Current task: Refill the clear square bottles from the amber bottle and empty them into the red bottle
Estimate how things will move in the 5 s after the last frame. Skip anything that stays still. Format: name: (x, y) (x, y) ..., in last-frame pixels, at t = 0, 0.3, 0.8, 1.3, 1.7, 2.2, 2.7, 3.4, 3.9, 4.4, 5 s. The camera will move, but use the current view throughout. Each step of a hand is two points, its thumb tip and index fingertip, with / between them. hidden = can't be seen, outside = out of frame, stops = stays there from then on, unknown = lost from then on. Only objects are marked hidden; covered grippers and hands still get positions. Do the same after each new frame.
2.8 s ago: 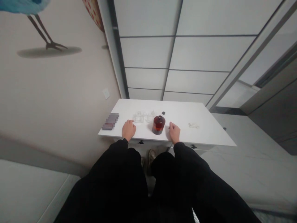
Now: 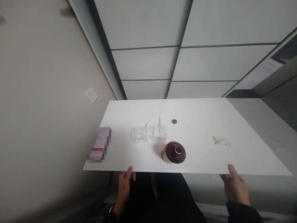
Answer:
amber bottle: (174, 152) (174, 152) (174, 152) (174, 152) (174, 152) (174, 152) (174, 152) (184, 159) (203, 158) stops
clear square bottle: (139, 134) (139, 134) (139, 134) (139, 134) (139, 134) (139, 134) (139, 134) (139, 134) (140, 134) (148, 148) (169, 155)
clear square bottle: (160, 132) (160, 132) (160, 132) (160, 132) (160, 132) (160, 132) (160, 132) (166, 134) (173, 134) stops
left hand: (131, 166)/(132, 182) (131, 165)/(134, 177) (131, 165)/(131, 177) (130, 164)/(130, 180) (131, 174)/(133, 178) (131, 168)/(134, 162) (158, 138)/(158, 127) (166, 138)/(167, 128) (147, 141)/(137, 124) (155, 156)/(151, 144) (177, 167)/(173, 150)

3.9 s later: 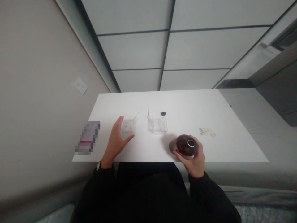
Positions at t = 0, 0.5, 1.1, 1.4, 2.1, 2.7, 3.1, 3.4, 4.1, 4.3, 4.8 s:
amber bottle: (185, 147) (185, 145) (186, 146) (187, 148) (180, 151) (177, 149) (176, 149) (175, 148) (175, 147) (173, 146) (172, 146)
clear square bottle: (129, 126) (137, 140) (156, 146) (157, 146) (161, 148) stops
left hand: (133, 133)/(123, 117) (142, 147)/(138, 135) (162, 156)/(158, 141) (162, 157)/(154, 137) (164, 159)/(153, 138) (165, 159)/(157, 136) stops
right hand: (174, 150)/(189, 137) (174, 150)/(189, 135) (173, 151)/(190, 135) (175, 153)/(190, 138) (177, 159)/(181, 141) (178, 157)/(176, 137) (181, 156)/(175, 136) (181, 157)/(174, 136) (182, 156)/(174, 135) stops

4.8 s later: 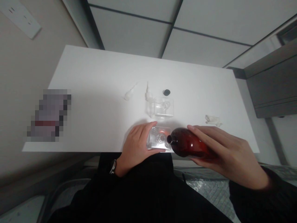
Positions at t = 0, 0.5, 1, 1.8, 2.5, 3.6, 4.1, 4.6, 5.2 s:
right hand: (192, 151)/(190, 124) (192, 149)/(187, 125) (192, 149)/(187, 124) (194, 148)/(189, 124) (195, 149)/(190, 123) stops

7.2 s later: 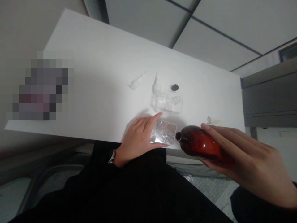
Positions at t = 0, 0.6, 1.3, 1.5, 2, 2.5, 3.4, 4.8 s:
amber bottle: (200, 143) (200, 143) (200, 144) (200, 144) (201, 144) (196, 144) (208, 132) (203, 139)
clear square bottle: (164, 133) (164, 133) (164, 133) (164, 133) (165, 134) (165, 134) (130, 104) (129, 102)
clear square bottle: (170, 102) (170, 102) (170, 102) (170, 102) (170, 102) (170, 102) (170, 102) (162, 127)
left hand: (169, 148)/(162, 114) (168, 147)/(162, 114) (167, 146)/(161, 114) (167, 146)/(161, 114) (167, 147)/(161, 114) (167, 147)/(162, 115) (135, 117)/(123, 87) (168, 142)/(173, 115)
right hand: (204, 148)/(204, 123) (207, 147)/(202, 124) (204, 150)/(203, 125) (205, 151)/(203, 126) (207, 151)/(204, 125) (193, 152)/(199, 127) (196, 137)/(216, 117) (189, 148)/(216, 126)

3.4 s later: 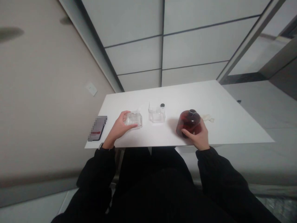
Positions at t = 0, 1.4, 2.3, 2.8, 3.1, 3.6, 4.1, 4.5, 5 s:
amber bottle: (189, 123) (187, 129) (177, 128) (176, 128) (175, 127) stops
clear square bottle: (158, 115) (158, 129) (161, 131) stops
left hand: (137, 125)/(130, 113) (163, 137)/(159, 119) (162, 139)/(157, 123) stops
right hand: (180, 129)/(191, 112) (181, 138)/(190, 117) (178, 135)/(172, 119) (179, 134)/(171, 120) (178, 134)/(170, 120) (178, 134)/(168, 118) stops

